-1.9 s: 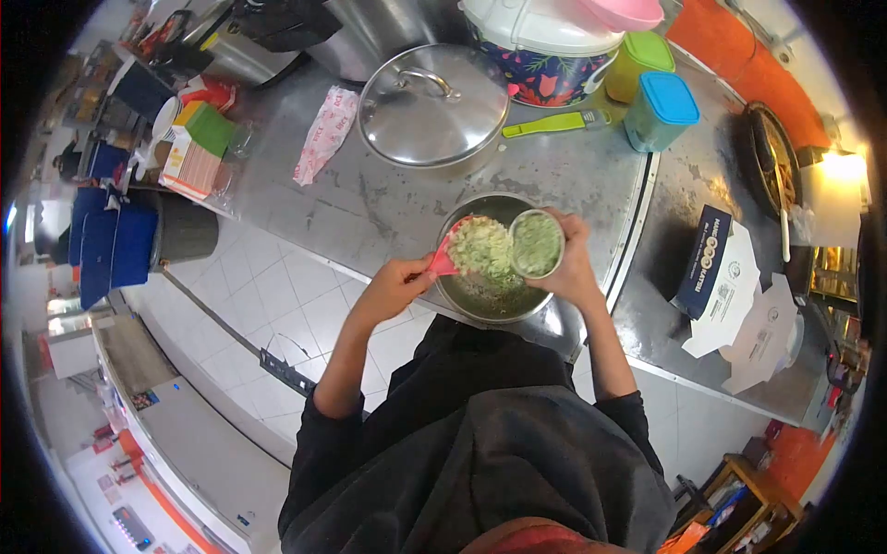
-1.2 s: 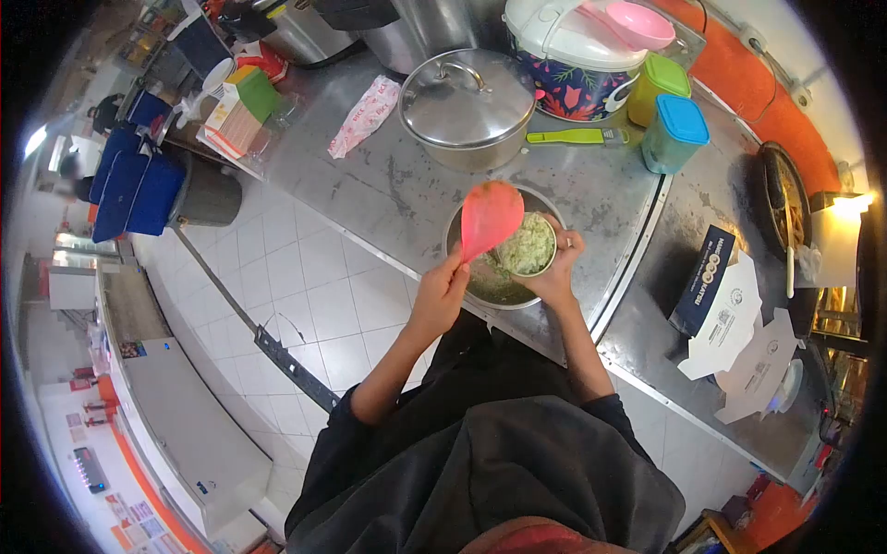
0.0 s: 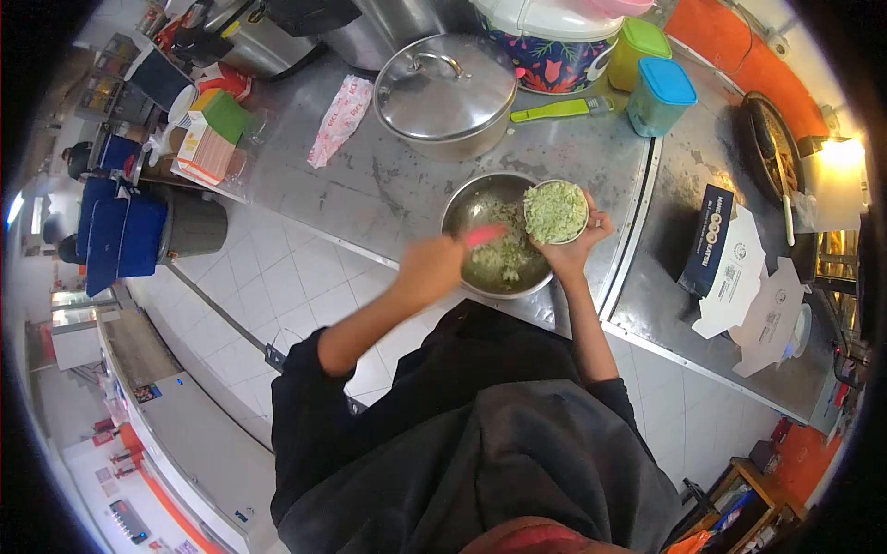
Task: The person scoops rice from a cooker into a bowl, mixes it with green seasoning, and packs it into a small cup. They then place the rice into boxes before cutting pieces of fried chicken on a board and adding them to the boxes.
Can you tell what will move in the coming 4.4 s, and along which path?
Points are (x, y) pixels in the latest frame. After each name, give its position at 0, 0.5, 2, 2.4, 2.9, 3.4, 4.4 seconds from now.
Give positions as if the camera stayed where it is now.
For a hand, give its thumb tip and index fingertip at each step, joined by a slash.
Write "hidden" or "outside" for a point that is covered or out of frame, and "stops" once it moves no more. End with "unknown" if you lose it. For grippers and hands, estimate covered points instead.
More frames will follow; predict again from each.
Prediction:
pink rice paddle: (481, 237) (511, 249) (486, 213) (495, 220) (495, 220) (495, 220) (578, 156)
small white cup: (556, 212) (555, 218) (548, 235) (684, 302) (672, 221) (669, 227) (577, 186)
steel rice mixing bowl: (499, 235) (499, 235) (499, 235) (499, 235) (499, 235) (499, 235) (579, 170)
green seasoned rice portion: (556, 211) (554, 216) (561, 234) (710, 307) hidden hidden (721, 241)
navy and white takeaway box: (722, 256) (722, 256) (722, 256) (722, 256) (716, 267) (704, 258) (704, 258)
left hand: (457, 264)/(457, 258) (496, 265)/(496, 264) (465, 230)/(461, 230) (679, 241)/(676, 183) (703, 258)/(696, 218) (656, 247)/(645, 211) (561, 173)/(542, 157)
right hand: (528, 228)/(589, 212) (526, 229)/(590, 217) (536, 254)/(604, 238) (686, 311)/(734, 322) (699, 257)/(705, 212) (692, 255)/(695, 207) (679, 302)/(705, 311)

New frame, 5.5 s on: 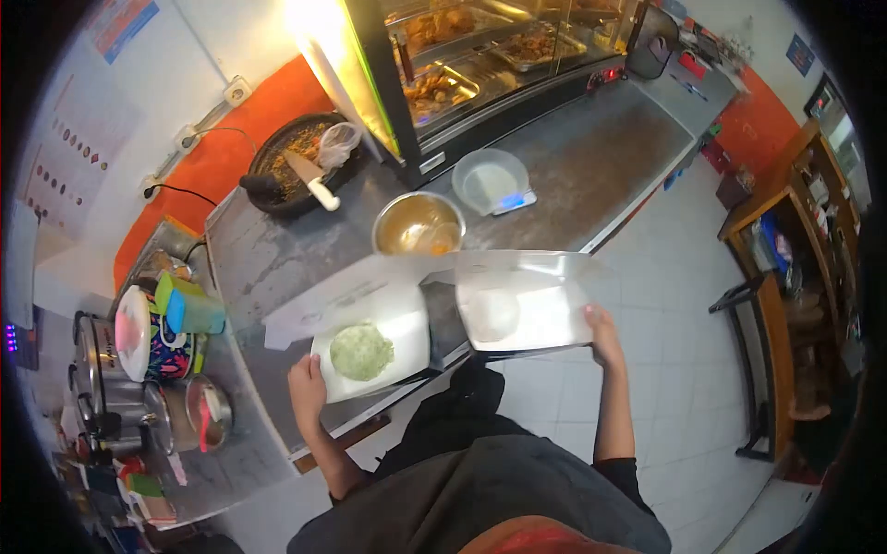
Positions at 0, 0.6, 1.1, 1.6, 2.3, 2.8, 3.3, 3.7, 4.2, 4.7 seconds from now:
green seasoned rice portion: (360, 352) (570, 159) (561, 145) stops
navy and white takeaway box: (369, 343) (582, 154) (567, 133) stops
navy and white takeaway box: (524, 305) (650, 158) (620, 102) (614, 107) stops
steel bowl with orange sauce: (419, 229) (419, 229) (419, 229) (384, 250) (231, 263) stops
clear plastic bowl: (491, 180) (491, 180) (491, 180) (479, 186) (305, 273) (277, 281) (289, 280) stops
digital kitchen scale: (504, 195) (504, 195) (504, 195) (498, 191) (328, 272) stops
white cutting board: (333, 88) (333, 88) (333, 88) (333, 88) (333, 88) (333, 88) (333, 88) (333, 88) (290, 66) (321, 108)
sliding glass warmer door: (471, 55) (471, 55) (471, 55) (471, 55) (471, 55) (471, 55) (471, 55) (471, 55) (459, 14) outside
left hand: (314, 352)/(317, 361) (544, 161)/(543, 162) (516, 171)/(508, 171) (407, 249)/(400, 250) (240, 269)/(248, 267) (297, 239)/(289, 230) (394, 189)/(388, 186) (477, 192)/(472, 189) (297, 36)/(297, 47) (312, 71)/(317, 79)
right hand: (586, 302)/(578, 302) (673, 149)/(666, 157) (616, 124)/(612, 127) (503, 175)/(497, 151) (333, 234)/(331, 207) (316, 166)/(311, 158) (405, 151)/(373, 161) (469, 126)/(424, 141) (426, 79)/(427, 70) (482, 34)/(484, 27)

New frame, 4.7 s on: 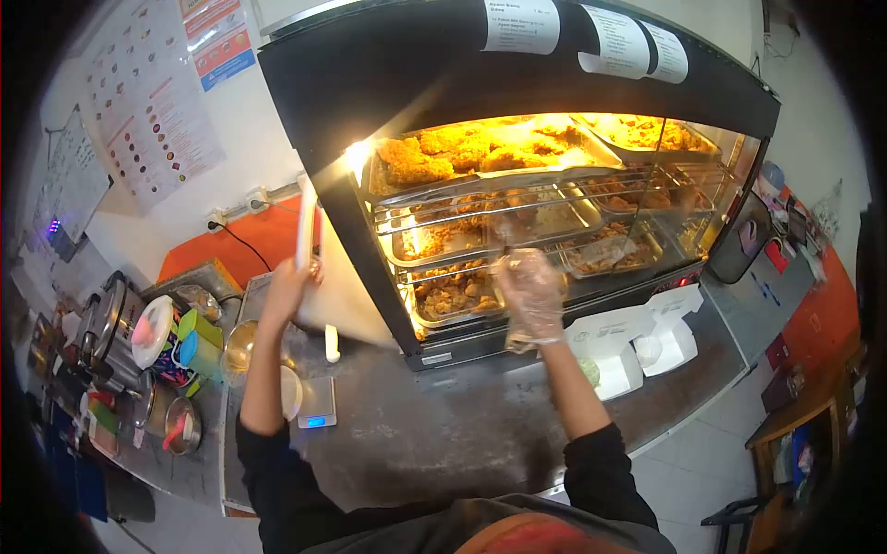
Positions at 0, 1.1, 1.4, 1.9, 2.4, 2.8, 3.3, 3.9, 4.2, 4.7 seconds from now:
white cutting board: (337, 277) (474, 420) stops
white-handled kitchen knife: (331, 339) (331, 339) (331, 303) (346, 379) (377, 458) (482, 441) (465, 437) (470, 439) (472, 434) (469, 441)
sliding glass warmer door: (589, 208) (668, 194) (668, 194) (668, 194) (668, 194) (668, 194) (668, 194) (664, 201) (622, 207) (500, 237)
round fried chicken cutlet: hidden hidden (452, 373) (458, 412) stops
oblong fried chicken cutlet: hidden hidden hidden hidden hidden (442, 137) (503, 411) (515, 419) stops
left hand: (312, 263)/(317, 270) (348, 383)/(336, 378) (340, 331)/(323, 331) (371, 419)/(366, 422) (401, 495)/(388, 494) (468, 495)/(456, 485) (459, 485)/(441, 480) (468, 492)/(448, 487) (467, 483)/(453, 484) (463, 482)/(449, 481)
right hand: (504, 268)/(508, 259) (410, 169)/(401, 129) (452, 388)/(435, 349) (430, 198)/(423, 168) (395, 132)/(385, 117) (451, 156)/(429, 136) (528, 415)/(526, 407) (607, 235)/(619, 230) (551, 253)/(558, 252) (432, 308)/(437, 298)

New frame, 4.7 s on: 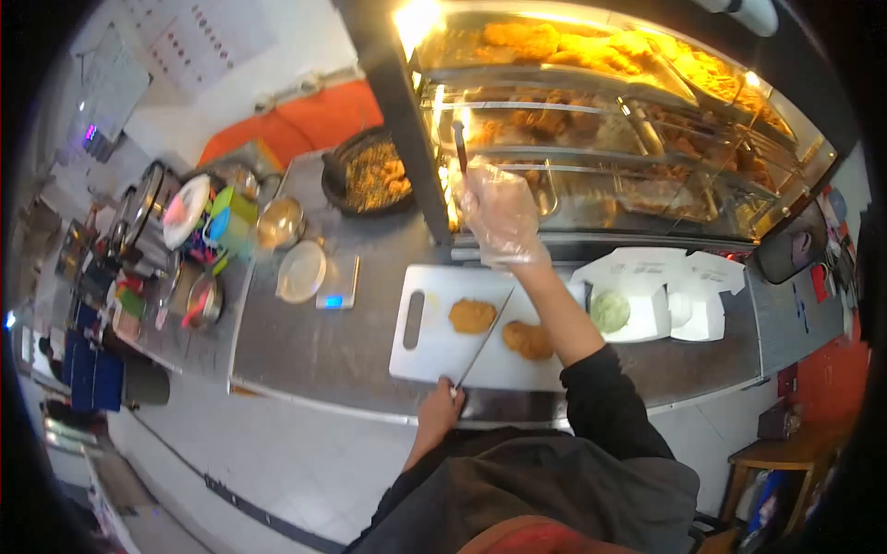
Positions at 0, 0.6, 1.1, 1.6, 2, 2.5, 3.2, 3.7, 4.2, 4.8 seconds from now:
white-handled kitchen knife: (480, 349) (484, 337) (477, 328) (484, 327) (485, 328) (491, 333) (498, 348) (514, 360) (517, 363) (522, 380)
sliding glass warmer door: (554, 138) (534, 188) stops
left hand: (461, 390)/(449, 386) (462, 379)/(451, 382) (458, 343)/(447, 338) (459, 351)/(449, 343) (463, 347)/(455, 337) (462, 355)/(455, 348) (469, 371)/(461, 367) (482, 385)/(474, 382) (490, 390)/(482, 388) (501, 406)/(491, 411)
right hand: (467, 192)/(475, 183) (532, 349)/(540, 321) (526, 291)/(528, 273) (521, 294)/(529, 269) (528, 293)/(538, 272) (530, 300)/(546, 277) (533, 309)/(551, 287) stops

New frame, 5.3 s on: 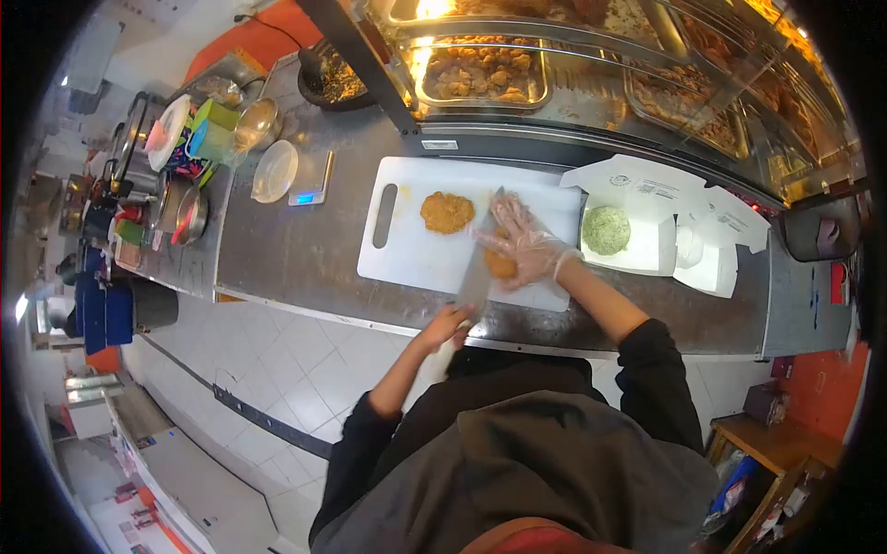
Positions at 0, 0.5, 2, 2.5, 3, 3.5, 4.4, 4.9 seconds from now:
white-handled kitchen knife: (475, 284) (584, 280) (447, 242) (449, 253) (457, 257) (469, 261) (478, 282) (487, 291)
round fried chicken cutlet: (446, 212) (446, 212) (488, 241) (489, 237) (492, 241) (496, 245) stops
oblong fried chicken cutlet: (502, 252) (624, 248) (645, 243) stops
left hand: (472, 308)/(468, 328) (566, 306)/(554, 318) (423, 255)/(414, 257) (425, 269)/(415, 271) (433, 272)/(424, 275) (449, 279)/(443, 280) (455, 303)/(449, 303) (463, 314)/(461, 312)
right hand: (507, 288)/(482, 231) (597, 270)/(635, 215) (479, 193)/(483, 164) (485, 196)/(490, 167) (491, 195)/(495, 167) (500, 195)/(503, 162) (501, 214)/(512, 179) (500, 219)/(510, 185)

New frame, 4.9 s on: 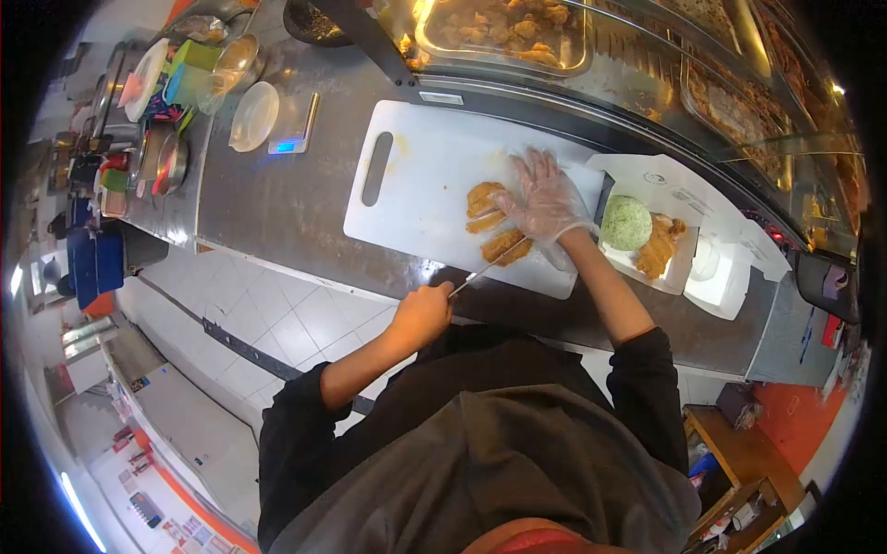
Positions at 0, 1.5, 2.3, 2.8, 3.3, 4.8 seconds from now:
white-handled kitchen knife: (478, 276) (677, 333) (476, 238) (513, 321) (262, 180) (306, 26)
round fried chicken cutlet: (496, 223) (720, 292) stops
left hand: (449, 299)/(447, 295) (648, 346)/(632, 343) (470, 248)/(462, 279) (527, 306)/(515, 328) (262, 163)/(299, 193) outside
right hand: (504, 197)/(521, 155) (700, 310)/(736, 287) (530, 184)/(555, 152) (528, 281)/(569, 246) (256, 111)/(272, 56) (201, 163)/(204, 144)

